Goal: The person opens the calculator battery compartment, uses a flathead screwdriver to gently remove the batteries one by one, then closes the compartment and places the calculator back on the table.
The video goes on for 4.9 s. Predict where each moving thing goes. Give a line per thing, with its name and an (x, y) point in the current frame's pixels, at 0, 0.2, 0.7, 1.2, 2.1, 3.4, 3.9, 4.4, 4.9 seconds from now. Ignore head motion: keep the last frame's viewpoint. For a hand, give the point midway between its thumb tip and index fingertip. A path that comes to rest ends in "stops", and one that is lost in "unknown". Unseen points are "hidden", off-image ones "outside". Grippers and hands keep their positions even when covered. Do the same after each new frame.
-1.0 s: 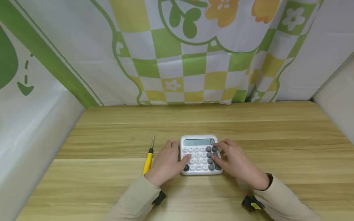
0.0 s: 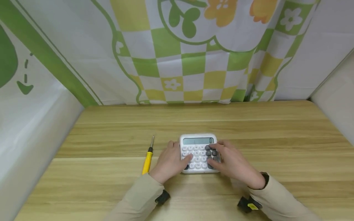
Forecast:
white calculator: (200, 153) (200, 153) (200, 152) (199, 151) (199, 150) (200, 148) stops
left hand: (181, 150) (182, 149) (182, 147) (177, 139) (187, 144) (194, 145) (192, 142) (189, 142) (185, 143)
right hand: (203, 152) (203, 151) (201, 151) (199, 149) (198, 147) (198, 142) (201, 141) (204, 140) (206, 140)

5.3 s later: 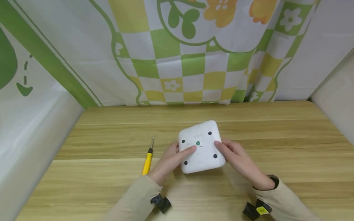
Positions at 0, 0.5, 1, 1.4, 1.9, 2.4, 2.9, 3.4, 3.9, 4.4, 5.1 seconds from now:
white battery cover: (197, 133) (198, 133) (199, 134) (201, 135) (201, 138) stops
left hand: (187, 145) (184, 145) (183, 146) (183, 148) (183, 150) (183, 151) (183, 152) (183, 153) (184, 153) (183, 153) (186, 147)
right hand: (208, 142) (208, 144) (209, 145) (208, 147) (208, 150) (208, 152) (210, 151) (210, 151) (210, 151) (211, 151) (208, 147)

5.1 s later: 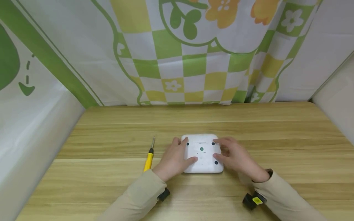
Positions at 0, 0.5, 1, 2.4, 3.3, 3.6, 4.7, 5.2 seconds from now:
white battery cover: (200, 140) (200, 140) (200, 140) (198, 139) (199, 136) (200, 135) (212, 135) (222, 135)
right hand: (209, 147) (202, 146) (197, 142) (197, 143) (195, 136) (195, 137) (208, 136) (219, 136)

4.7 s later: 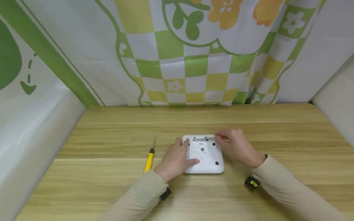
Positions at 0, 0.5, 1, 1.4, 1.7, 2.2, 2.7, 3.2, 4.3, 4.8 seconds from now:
white battery cover: (213, 135) (223, 136) (231, 138) (232, 139) (231, 140) (232, 142) stops
right hand: (209, 137) (220, 136) (228, 138) (230, 139) (229, 141) (230, 144) (229, 144) (217, 145) (207, 155) (207, 155)

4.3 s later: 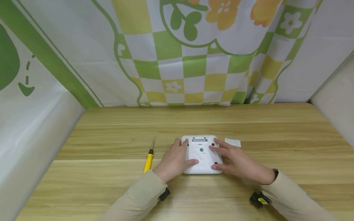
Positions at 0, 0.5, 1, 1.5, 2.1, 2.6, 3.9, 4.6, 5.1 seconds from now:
yellow-handled screwdriver: (150, 158) (150, 158) (150, 158) (150, 158) (151, 158) (151, 155) (169, 145) (175, 143) (179, 140)
left hand: (188, 149) (187, 150) (175, 149) (159, 148) (150, 150) (147, 153) (166, 144) (168, 144) (170, 140)

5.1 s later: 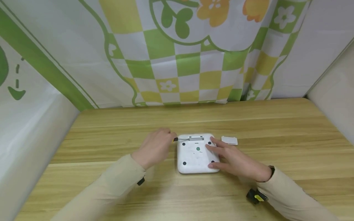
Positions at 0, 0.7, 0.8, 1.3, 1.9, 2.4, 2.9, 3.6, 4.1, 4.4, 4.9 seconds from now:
yellow-handled screwdriver: (174, 140) (183, 136) (184, 136) (174, 133) (171, 136) (171, 136) (171, 138) (173, 141) (177, 141) (175, 141) (182, 140)
left hand: (166, 140) (173, 135) (174, 134) (169, 135) (167, 136) (167, 135) (166, 136) (169, 139) (172, 141) (170, 141) (177, 139)

